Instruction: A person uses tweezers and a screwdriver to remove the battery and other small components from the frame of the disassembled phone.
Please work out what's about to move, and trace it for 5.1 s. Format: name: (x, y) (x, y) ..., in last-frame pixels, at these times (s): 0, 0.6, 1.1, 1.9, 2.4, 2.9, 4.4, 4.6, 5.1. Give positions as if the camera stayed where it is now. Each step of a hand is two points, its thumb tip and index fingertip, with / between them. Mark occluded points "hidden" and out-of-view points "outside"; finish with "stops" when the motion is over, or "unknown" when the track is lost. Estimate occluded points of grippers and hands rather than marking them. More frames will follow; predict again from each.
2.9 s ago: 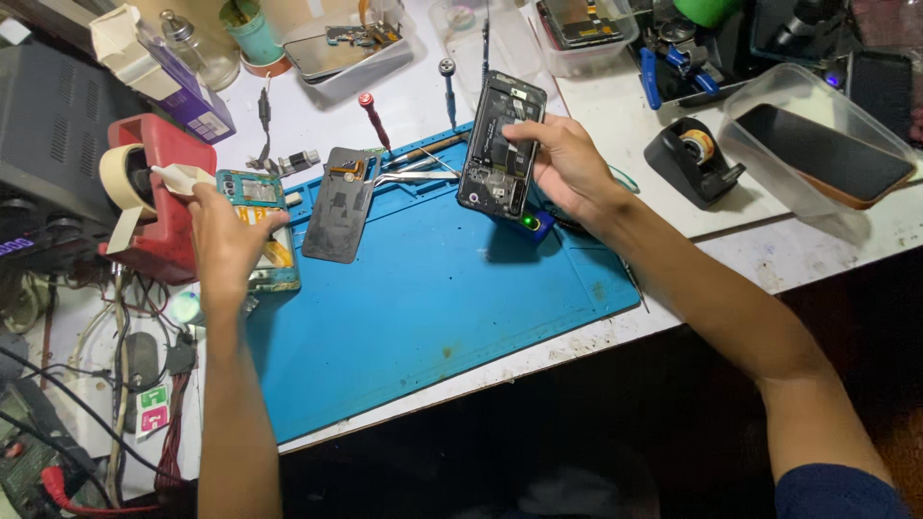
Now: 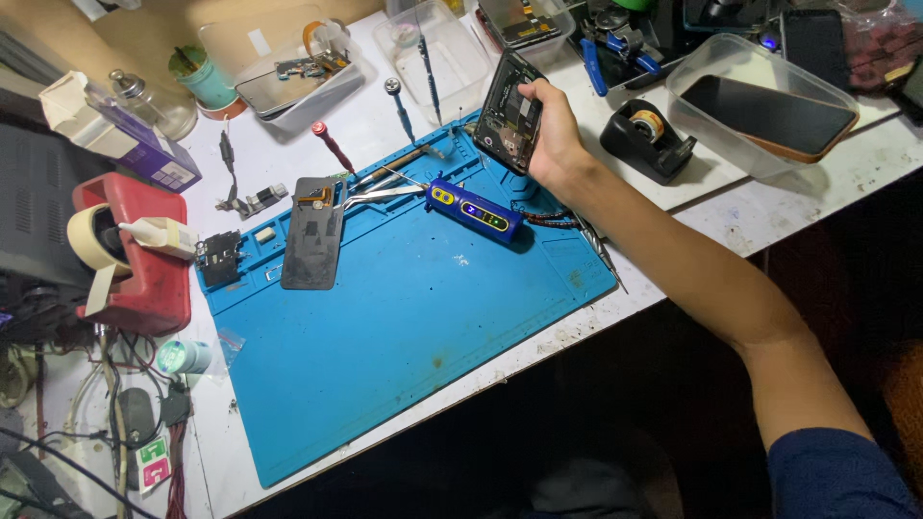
opened black phone frame: (509, 112) (504, 116) (438, 240) (385, 241) (388, 245) (389, 246) (391, 248) stops
blue electric rotary tool: (473, 212) (473, 212) (473, 212) (460, 163) (473, 174) (459, 181) (456, 200) stops
right hand: (521, 87)/(508, 93) (513, 85)/(497, 95) (429, 151)/(436, 188) (462, 199)/(457, 169) (461, 201)/(459, 182) (453, 206)/(443, 181) (452, 224)/(430, 196) stops

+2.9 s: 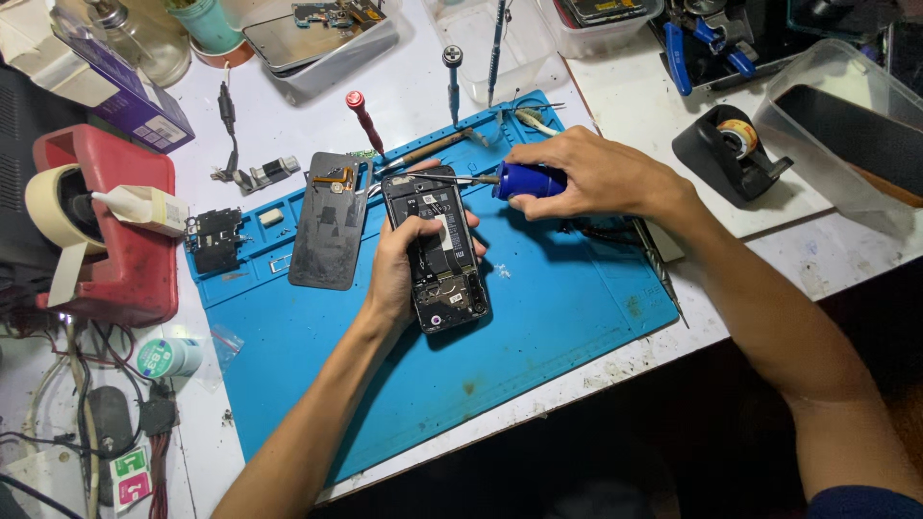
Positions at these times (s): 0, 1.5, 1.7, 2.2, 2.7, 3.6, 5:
opened black phone frame: (437, 251) (438, 253) (440, 254) (442, 254) (453, 255) (557, 301) (552, 303)
blue electric rotary tool: (528, 182) (521, 203) (523, 202) (527, 206) (603, 148) (682, 370) (663, 302)
left hand: (439, 221)/(441, 197) (359, 189)/(461, 168) (367, 185)/(461, 165) (384, 184)/(460, 166) (446, 204)/(479, 211) (572, 264)/(605, 225) (523, 205)/(615, 240)
right hand: (514, 209)/(499, 175) (511, 230)/(483, 191) (511, 226)/(483, 191) (514, 232)/(487, 198) (585, 179)/(584, 138) (652, 373)/(667, 343) (631, 325)/(648, 292)

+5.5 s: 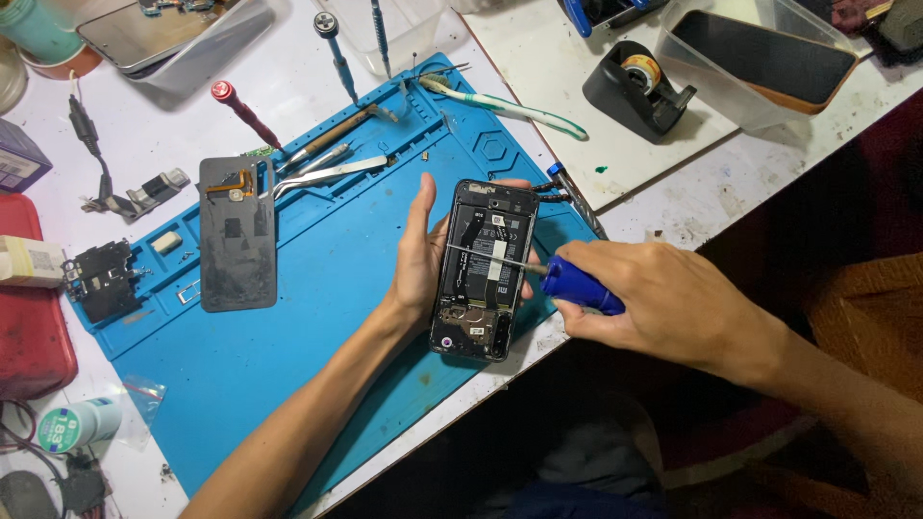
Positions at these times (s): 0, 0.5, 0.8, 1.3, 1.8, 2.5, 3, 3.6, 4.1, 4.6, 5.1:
opened black phone frame: (483, 271) (478, 267) (474, 261) (454, 248) (310, 286) (311, 297) (307, 287) (326, 291) (326, 290) (346, 285) (390, 328)
blue electric rotary tool: (581, 285) (565, 330) (566, 344) (642, 189) (480, 165) (485, 205) stops
silver precision screwdriver: (337, 56) (337, 56) (337, 56) (337, 56) (337, 56) (318, 37) (322, 117) outside outside (687, 117) (501, 203)
empty clear plastic container: (389, 29) (389, 29) (389, 29) (389, 29) (389, 29) (389, 29) (389, 29) (389, 29) (353, 11) (492, 80) (365, 143)
left hand: (431, 175)/(531, 188) (437, 180)/(520, 183) (435, 181)/(509, 176) (401, 175)/(475, 160) (251, 231)/(335, 226) (233, 238)/(331, 236) (243, 241)/(327, 228) (274, 229)/(365, 231) (278, 241)/(348, 230) (338, 276)/(339, 248) (360, 324)/(361, 265)
right hand: (559, 310)/(565, 266) (553, 352)/(553, 311) (552, 370)/(551, 328) (587, 214)/(606, 160) (490, 182)/(494, 127) (280, 45)/(306, 40) (325, 128)/(318, 125) (419, 38)/(476, 37) outside (632, 77)/(633, 65) (498, 177)/(462, 161)

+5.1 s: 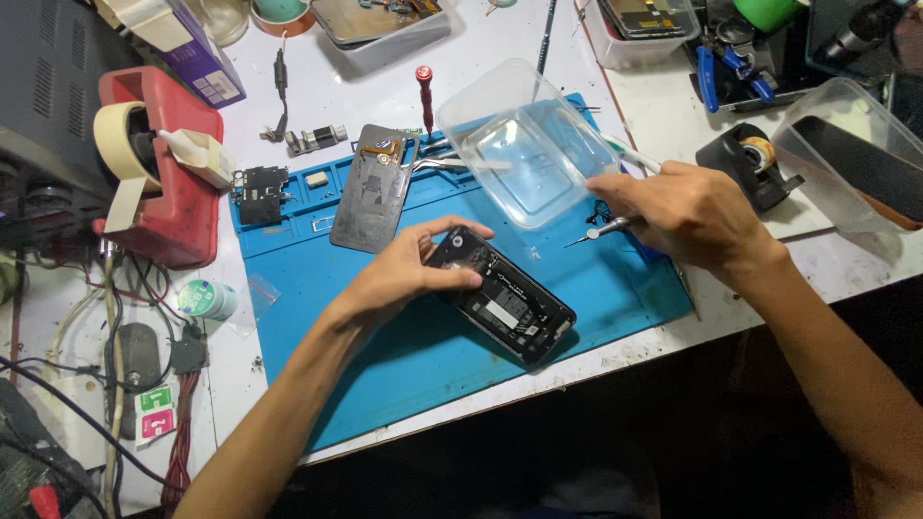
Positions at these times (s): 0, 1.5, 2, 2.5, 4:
opened black phone frame: (500, 297) (417, 254) (422, 260) stops
silver precision screwdriver: (609, 228) (463, 206) (462, 211) (436, 220) hidden
empty clear plastic container: (528, 143) (506, 127) stops
left hand: (481, 284)/(489, 239) (371, 174)/(432, 178) (383, 181)/(434, 182) (378, 182)/(432, 181) (383, 185)/(440, 182)
right hand: (619, 203)/(594, 181) (474, 218)/(467, 207) (465, 226)/(488, 199) (442, 229)/(494, 205) (523, 172)/(456, 137)

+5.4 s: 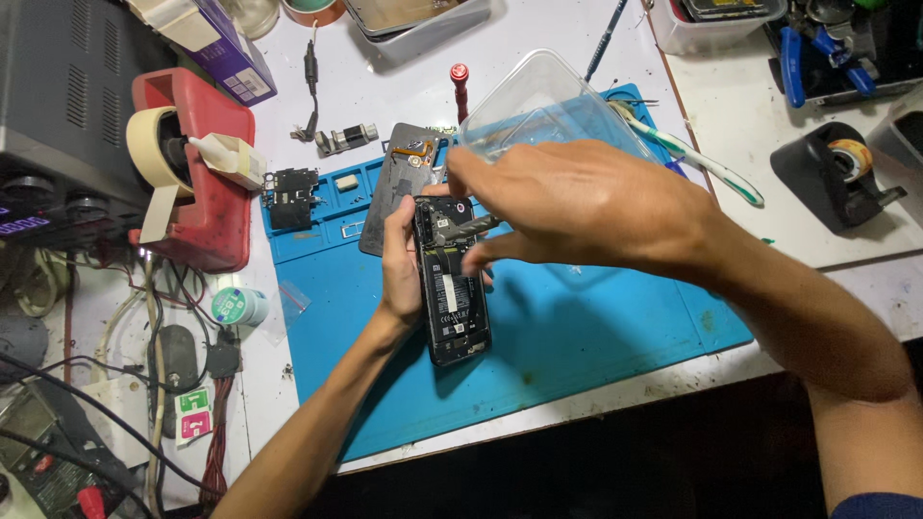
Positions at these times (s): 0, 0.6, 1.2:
left hand: (410, 200)/(464, 195) (407, 197)/(466, 214) (409, 199)/(467, 193)
right hand: (471, 263)/(489, 206) (463, 268)/(468, 211) (499, 162)/(505, 151)

